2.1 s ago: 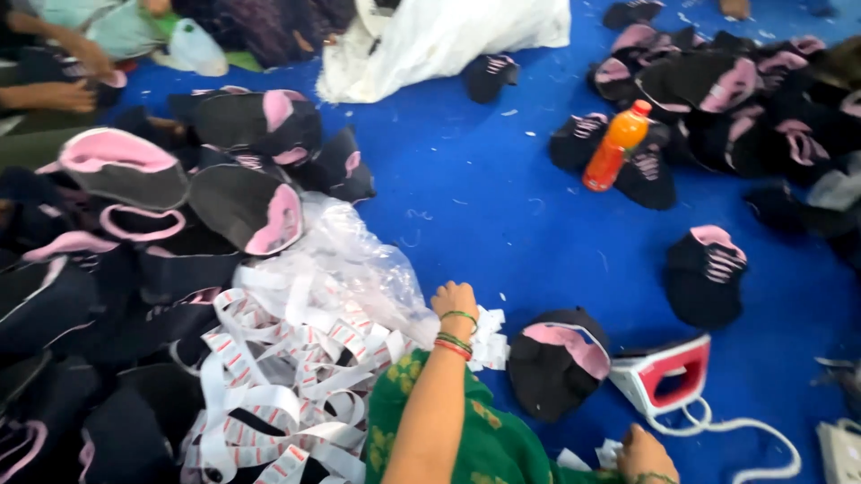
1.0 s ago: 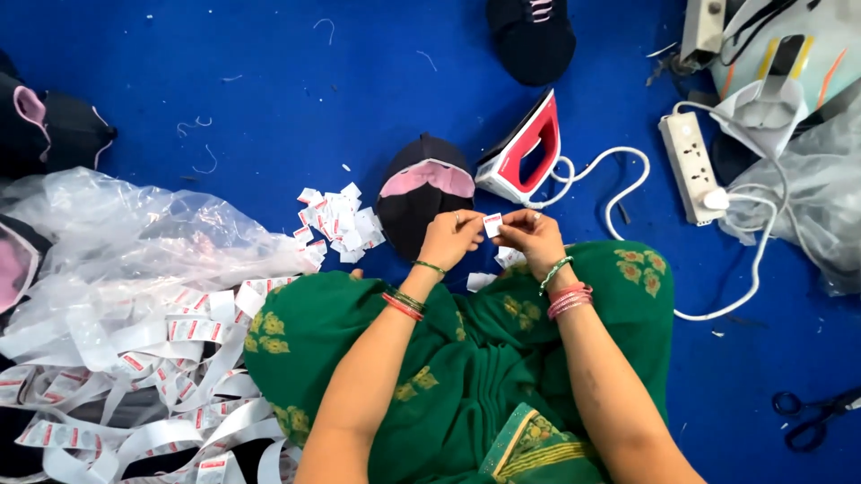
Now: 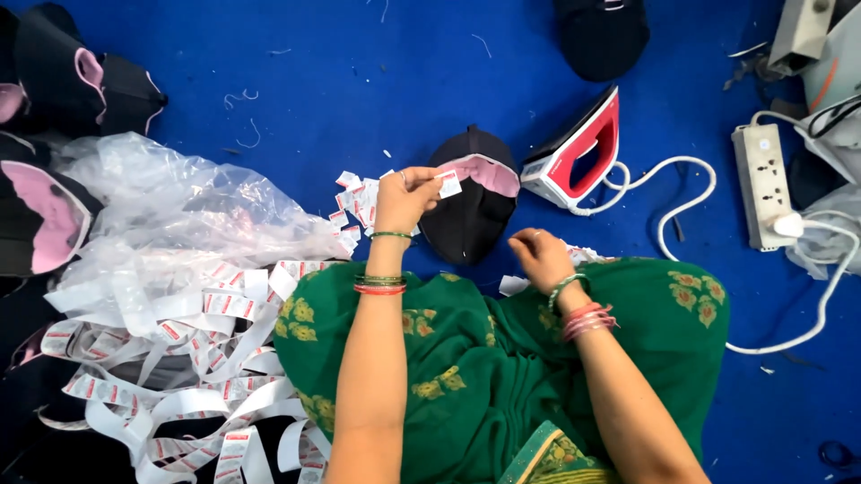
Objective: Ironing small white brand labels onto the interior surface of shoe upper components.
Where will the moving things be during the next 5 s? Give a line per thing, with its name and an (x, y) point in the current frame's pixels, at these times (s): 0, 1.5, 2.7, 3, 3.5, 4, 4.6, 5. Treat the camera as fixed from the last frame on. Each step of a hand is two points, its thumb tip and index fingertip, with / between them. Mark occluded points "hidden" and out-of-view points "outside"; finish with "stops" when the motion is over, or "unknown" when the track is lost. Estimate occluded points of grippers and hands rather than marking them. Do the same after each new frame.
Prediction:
small white brand label: (449, 184) (470, 178) (465, 179) (465, 179) (466, 179) stops
left hand: (437, 177)/(439, 172) (461, 171)/(462, 173) (455, 207)/(459, 180) stops
right hand: (510, 244)/(513, 239) (467, 252)/(479, 175) (469, 241)/(470, 173) (471, 238)/(470, 174) (472, 235)/(471, 174) (472, 232)/(466, 172) (488, 210)/(486, 186) (589, 165)/(607, 172)

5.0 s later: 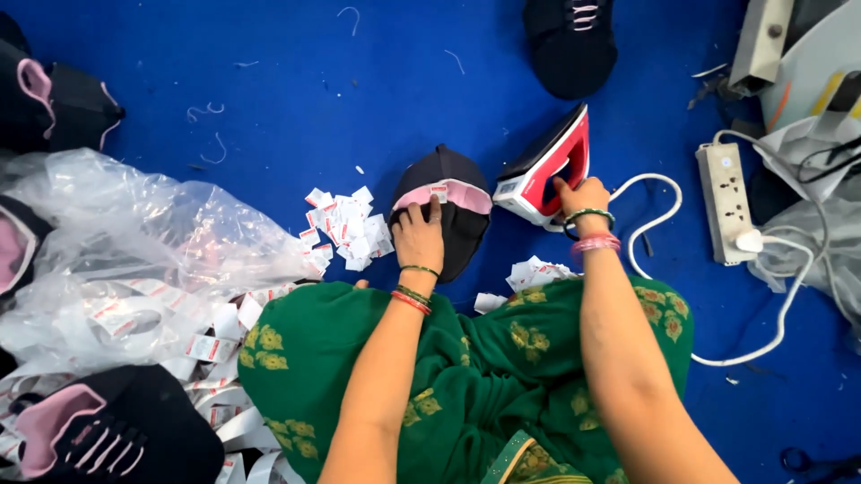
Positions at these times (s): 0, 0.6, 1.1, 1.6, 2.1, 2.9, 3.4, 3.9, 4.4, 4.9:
red and white electric iron: (546, 169) (585, 201) (501, 219) (505, 223) (507, 219) (497, 220) (508, 226) (511, 231) (499, 222) (505, 222)
black shoe upper with pink lining: (441, 211) (452, 207) (452, 207) (453, 208) (452, 210) (455, 209) stops
left hand: (430, 226)/(433, 196) (439, 217)/(440, 191) (444, 215)/(441, 191) (443, 219)/(441, 194) (425, 221)/(420, 209) (428, 222)/(429, 200) stops
right hand: (563, 183)/(580, 189) (561, 183)/(580, 157) (463, 225)/(491, 206) (464, 219)/(490, 202) (464, 219)/(488, 200) (452, 223)/(469, 204) (466, 228)/(488, 209) (472, 228)/(491, 210) (458, 220)/(476, 205) (467, 212)/(488, 202)

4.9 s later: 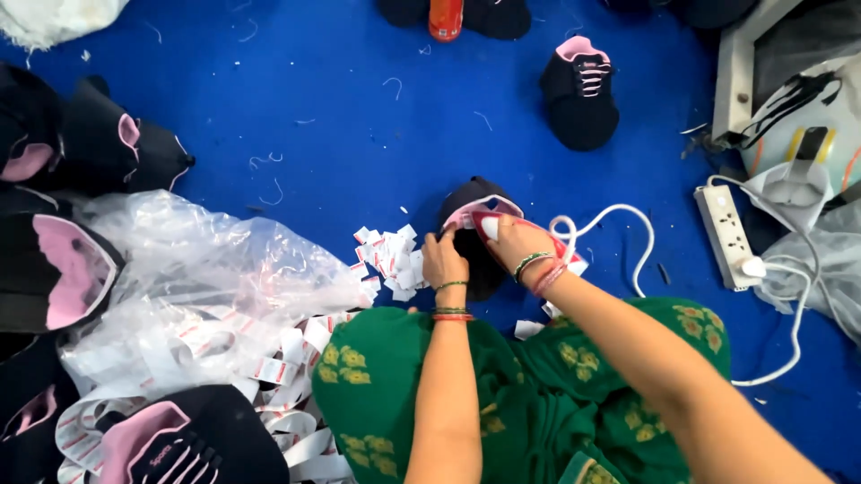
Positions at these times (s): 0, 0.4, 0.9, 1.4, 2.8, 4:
red and white electric iron: (525, 241) (523, 238) (504, 238) (497, 238) (515, 263) (525, 230)
left hand: (455, 254)/(454, 228) (451, 249)/(455, 227) (449, 246)/(452, 227) (448, 244)/(449, 222) (447, 229)/(441, 212) (452, 238)/(450, 215)
right hand: (491, 234)/(508, 226) (486, 238)/(500, 223) (471, 229)/(489, 217) (470, 229)/(488, 214) (477, 227)/(478, 224) (487, 224)/(501, 207)

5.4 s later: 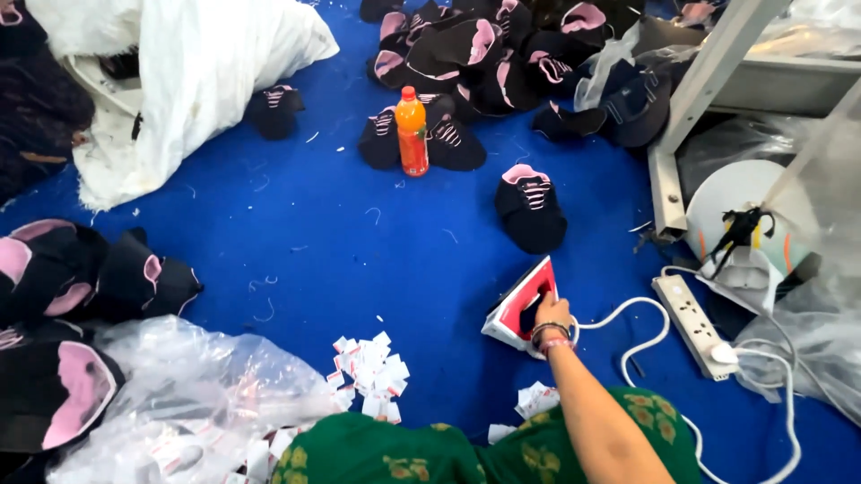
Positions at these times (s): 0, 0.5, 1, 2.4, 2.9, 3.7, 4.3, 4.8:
red and white electric iron: (525, 309) (496, 309) stops
black shoe upper with pink lining: hidden (124, 386) (423, 334) (443, 354) (444, 355) (445, 360) (445, 362) (437, 376)
right hand: (548, 287)/(555, 299) (497, 323)/(488, 319) (450, 361)/(447, 329) (464, 388)/(482, 374) (465, 390)/(477, 377) (465, 392)/(477, 376) (466, 390)/(480, 374) (448, 398)/(453, 362)

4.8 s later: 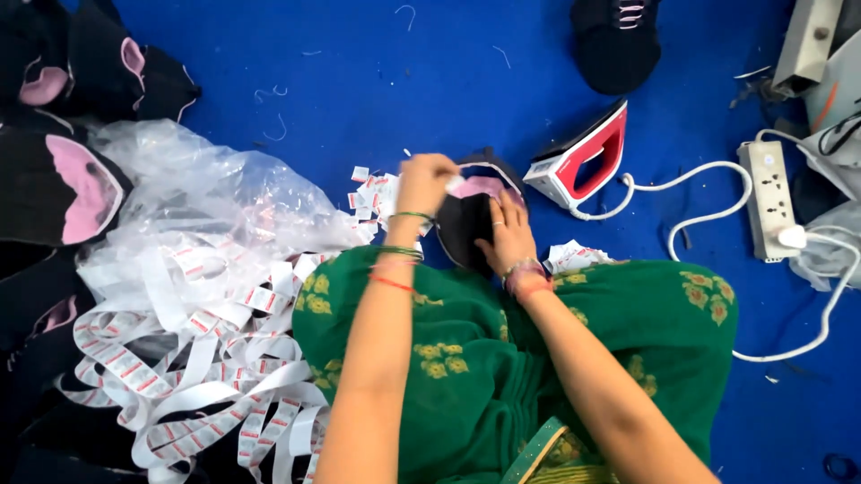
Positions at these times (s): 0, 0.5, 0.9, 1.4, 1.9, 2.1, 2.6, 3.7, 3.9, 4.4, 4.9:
red and white electric iron: (581, 159) (581, 159) (581, 159) (581, 159) (581, 159) (581, 159) (571, 118) (527, 235) (535, 232) (546, 234) (546, 241)
black shoe upper with pink lining: (478, 212) (485, 197) (478, 196) (475, 193) (470, 190) (473, 191) (477, 190) (489, 192) stops
small white brand label: (455, 183) (484, 185) (484, 179) (478, 183) (476, 179) (473, 180) (477, 176) hidden hidden hidden hidden
left hand: (444, 169)/(452, 163) (479, 173)/(484, 175) (477, 178)/(480, 169) (467, 221)/(473, 181) (463, 223)/(468, 178) (461, 224)/(466, 176) (465, 222)/(471, 177) (473, 215)/(477, 188) (463, 195)/(460, 193) (466, 204)/(468, 180) (470, 205)/(476, 175)
right hand: (483, 236)/(496, 200) (479, 241)/(491, 193) (479, 240)/(483, 185) (482, 235)/(484, 180) (496, 216)/(496, 178) (571, 170)/(575, 169) (593, 119)/(603, 109) (497, 209)/(506, 178) (500, 209)/(510, 179) (502, 202)/(513, 181) (504, 202)/(517, 178)

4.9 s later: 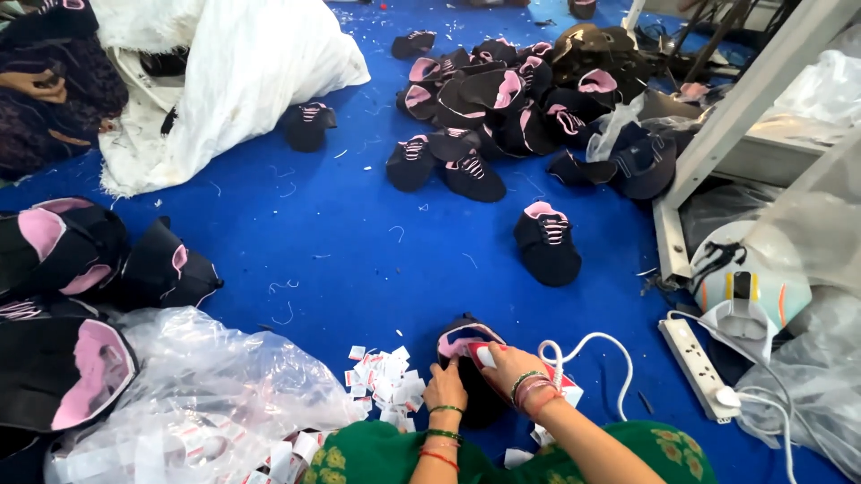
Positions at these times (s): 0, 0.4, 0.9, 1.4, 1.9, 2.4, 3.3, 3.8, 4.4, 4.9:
red and white electric iron: (525, 374) (504, 371) (511, 370) (504, 362) (522, 372) (499, 360) (495, 368) (497, 376) (500, 365) (492, 364)
black shoe upper with pink lining: (471, 370) (472, 368) (477, 364) (479, 356) (477, 353) (469, 351) stops
left hand: (455, 381)/(457, 354) (456, 375)/(457, 346) (462, 375)/(460, 351) (467, 368)/(465, 345) (462, 370)/(459, 341) (461, 368)/(459, 344) (455, 360)/(456, 361) stops
right hand: (485, 369)/(492, 349) (472, 363)/(482, 343) (486, 357)/(496, 348) (479, 349)/(491, 334) (497, 352)/(509, 337) (476, 336)/(489, 321) (469, 351)/(480, 338) (474, 359)/(489, 346) (474, 348)/(490, 334) (468, 353)/(483, 337)

